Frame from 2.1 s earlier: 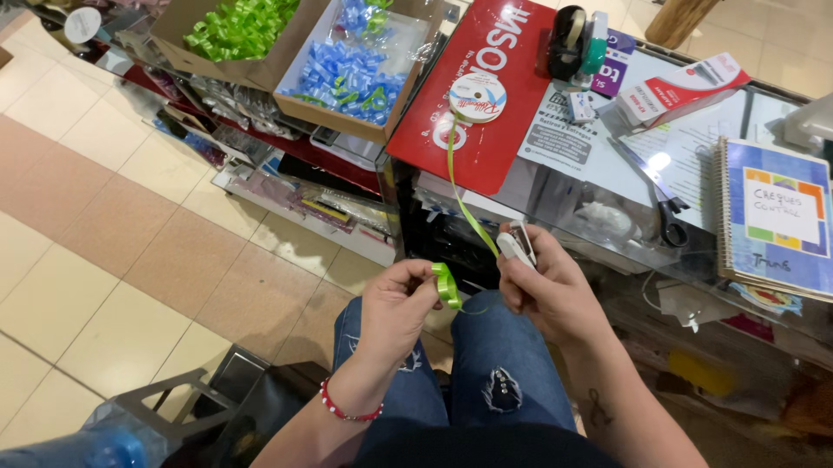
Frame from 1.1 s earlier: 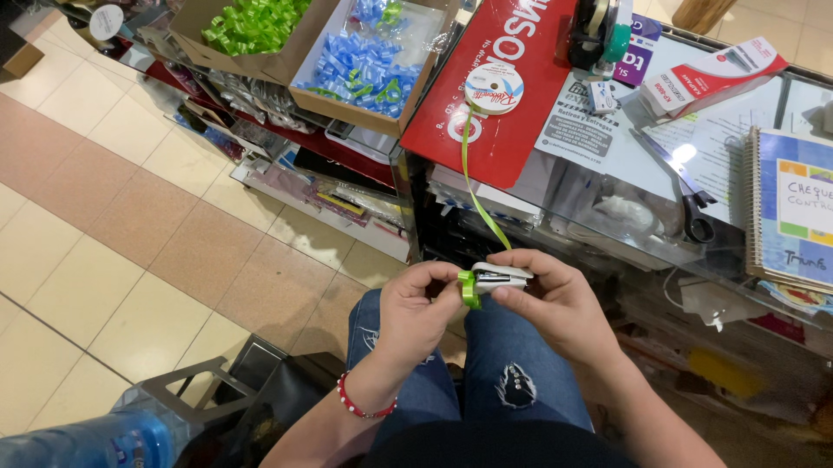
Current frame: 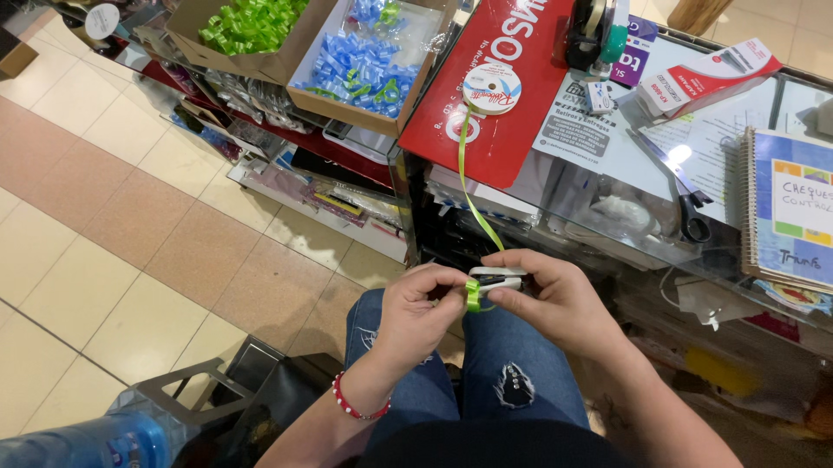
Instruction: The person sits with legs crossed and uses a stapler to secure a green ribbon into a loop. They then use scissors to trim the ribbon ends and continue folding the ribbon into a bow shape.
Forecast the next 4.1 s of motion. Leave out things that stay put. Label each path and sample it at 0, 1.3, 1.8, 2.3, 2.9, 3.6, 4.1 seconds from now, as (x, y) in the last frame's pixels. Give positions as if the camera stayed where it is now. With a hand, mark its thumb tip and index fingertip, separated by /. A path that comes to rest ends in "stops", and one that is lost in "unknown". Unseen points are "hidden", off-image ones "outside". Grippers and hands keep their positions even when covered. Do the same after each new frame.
small white stapler: (497, 278) (500, 279) (508, 266) (588, 214) (613, 185) (623, 184) (623, 184)
green ribbon bow: (472, 295) (476, 286) (482, 275) (469, 273) (471, 263) (488, 268) (488, 276)
left hand: (464, 287)/(473, 284) (478, 285)/(476, 279) (483, 284)/(480, 263) (476, 275)/(474, 265) (476, 265)/(474, 263) (486, 272)/(485, 266) (506, 299)/(489, 252)
right hand: (487, 294)/(483, 261) (487, 288)/(484, 270) (495, 274)/(499, 250) (568, 225)/(583, 200) (612, 193)/(626, 175) (507, 272)/(510, 248) (501, 267)/(502, 261)

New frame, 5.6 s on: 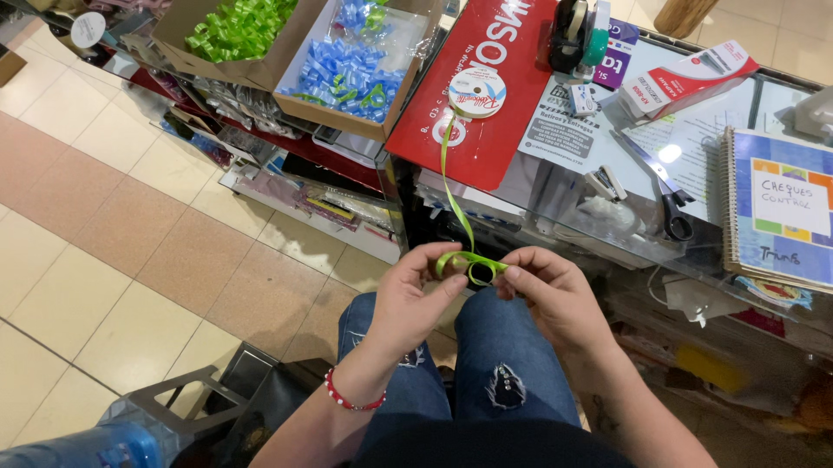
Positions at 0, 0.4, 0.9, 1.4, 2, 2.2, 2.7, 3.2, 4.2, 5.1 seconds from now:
small white stapler: (605, 183) (605, 183) (605, 183) (605, 183) (605, 183) (605, 183) (603, 185) (572, 208) (522, 259) (526, 262)
green ribbon bow: (471, 265) (475, 255) (467, 260) (469, 264) (473, 268) (471, 267) (464, 263) (470, 257) (484, 270) (496, 267)
left hand: (466, 279)/(460, 244) (472, 284)/(468, 274) (477, 265)/(470, 265) (476, 268)/(473, 267) (482, 270)/(478, 269) (473, 271)/(472, 264) (468, 268)/(462, 261) (471, 263)/(468, 255) (485, 272)/(484, 260) (492, 278)/(497, 260)
right hand: (504, 268)/(501, 263) (506, 267)/(498, 263) (493, 279)/(485, 276) (482, 287)/(477, 283) (480, 291)/(475, 288) (491, 288)/(489, 274) (592, 196)/(624, 171) (553, 215)/(566, 196) (502, 277)/(499, 255) (502, 273)/(497, 259)

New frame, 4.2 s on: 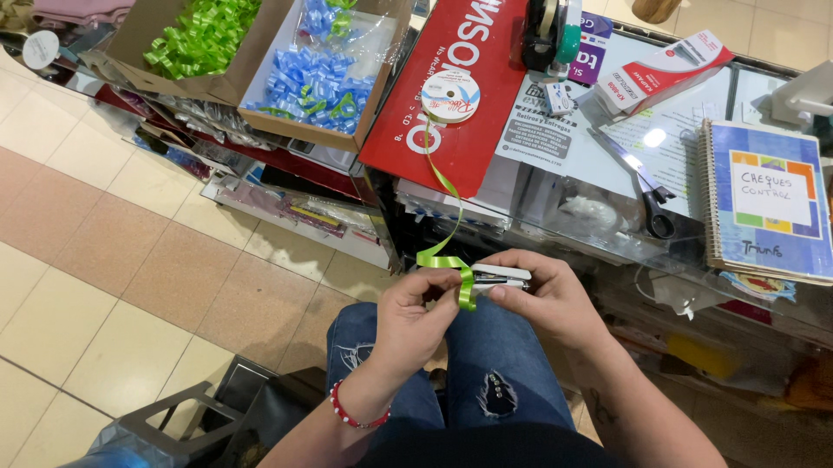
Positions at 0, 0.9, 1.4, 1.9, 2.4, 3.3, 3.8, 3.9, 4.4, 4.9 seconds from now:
small white stapler: (498, 276) (503, 277) (501, 277) (500, 282) (490, 276) (553, 212) (590, 185) stops
green ribbon bow: (463, 283) (475, 281) (472, 281) (471, 284) (463, 284) (459, 279) (463, 282) (470, 284) (471, 302) (465, 304)
left hand: (464, 286)/(462, 273) (472, 292)/(476, 273) (467, 291)/(469, 272) (479, 307)/(471, 275) (467, 293)/(459, 264) (470, 282)/(459, 269) (466, 285)/(463, 270) (470, 289)/(473, 276) (455, 314)/(467, 300) (469, 294)/(477, 298)
right hand: (482, 291)/(478, 267) (481, 287)/(476, 272) (479, 283)/(475, 272) (476, 286)/(476, 274) (470, 286)/(469, 267) (543, 217)/(543, 197) (557, 216)/(563, 193) (507, 253)/(510, 239) (481, 269)/(480, 274) (466, 275)/(462, 288)

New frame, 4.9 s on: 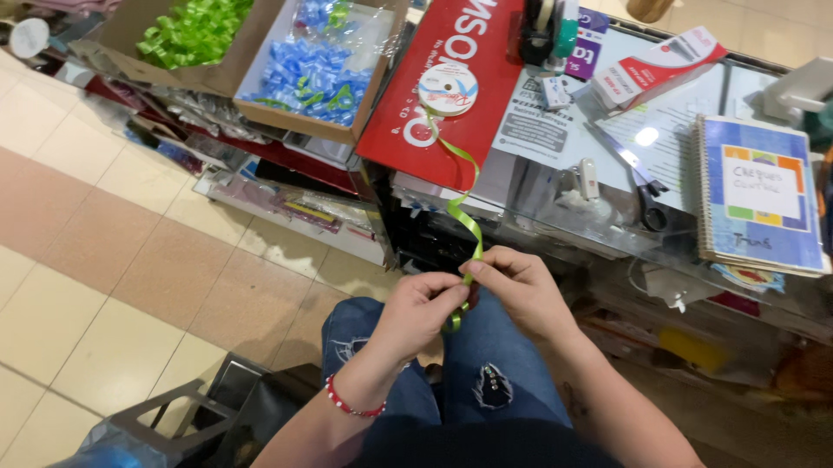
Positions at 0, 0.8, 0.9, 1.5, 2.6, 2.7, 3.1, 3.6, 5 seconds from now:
black-handled scissors: (639, 181) (636, 177) (639, 174) (644, 189) (483, 305) (483, 305) (486, 305) (517, 287) (625, 173)
green ribbon bow: (462, 296) (443, 302) (439, 305) (435, 306) (421, 310) (421, 311) (425, 313) (422, 311) hidden
left hand: (466, 287)/(474, 291) (451, 282)/(440, 278) (445, 280)/(431, 276) (441, 280)/(448, 271) (425, 286)/(428, 255) (428, 287)/(431, 256) (433, 290)/(433, 256) (431, 287)/(429, 254) (163, 27)/(155, 7)
right hand: (463, 267)/(459, 280) (648, 198)/(654, 196) (643, 196)/(661, 197) (649, 193)/(651, 190) (509, 325)/(486, 310) (509, 326)/(486, 310) (509, 325)/(487, 311) (543, 294)/(527, 265) (637, 197)/(648, 179)

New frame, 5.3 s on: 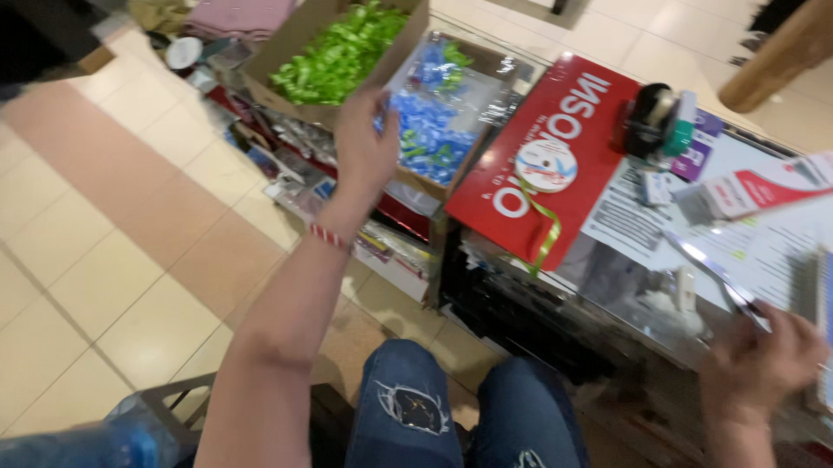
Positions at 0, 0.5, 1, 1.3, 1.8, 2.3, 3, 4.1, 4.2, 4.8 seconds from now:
black-handled scissors: (735, 294) (732, 349) stops
green ribbon strand: (551, 234) (549, 226) (496, 274) (479, 297) (485, 324) (495, 351) (493, 333) (513, 383) (505, 378) (510, 421)
left hand: (393, 108)/(390, 93) (558, 244)/(533, 218) (491, 301)/(490, 288) (471, 326)/(471, 316) (477, 354)/(475, 345) (489, 379)/(487, 375) (492, 357)/(485, 369) (494, 432)/(524, 424) (488, 426)/(519, 419) (485, 397)/(502, 392)
right hand: (754, 326)/(761, 301) (569, 197)/(559, 176) (556, 199)/(558, 180) (546, 204)/(546, 189) (550, 201)/(560, 174) (553, 194)/(560, 176) (488, 415)/(476, 413) (527, 434)/(512, 422) (527, 433)/(513, 425) (516, 467)/(509, 457)

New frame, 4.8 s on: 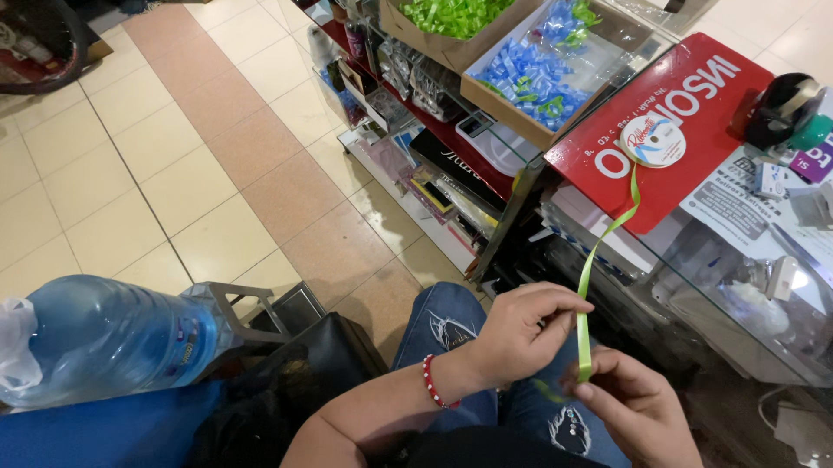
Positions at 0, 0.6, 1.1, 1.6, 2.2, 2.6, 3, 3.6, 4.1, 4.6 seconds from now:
green ribbon strand: (583, 344) (591, 316) (589, 331) (608, 329) (596, 332) (606, 330) (586, 331) (577, 320) (566, 317) (565, 316)
left hand: (572, 309)/(590, 307) (565, 310)/(572, 265) (580, 320)/(604, 316) (596, 328)/(605, 323) (582, 325)/(585, 324) (587, 328)/(590, 334) (579, 327)/(581, 331) (566, 318)/(569, 316) (567, 318)/(567, 311) (567, 314)/(566, 307)
right hand: (578, 387)/(572, 378) (597, 367)/(593, 356) (583, 359)/(582, 352) (601, 346)/(608, 343) (600, 328)/(594, 336) (608, 339)/(608, 340) (587, 341)/(586, 332) (581, 331)/(578, 324) (581, 322)/(581, 312) (586, 315)/(586, 320)

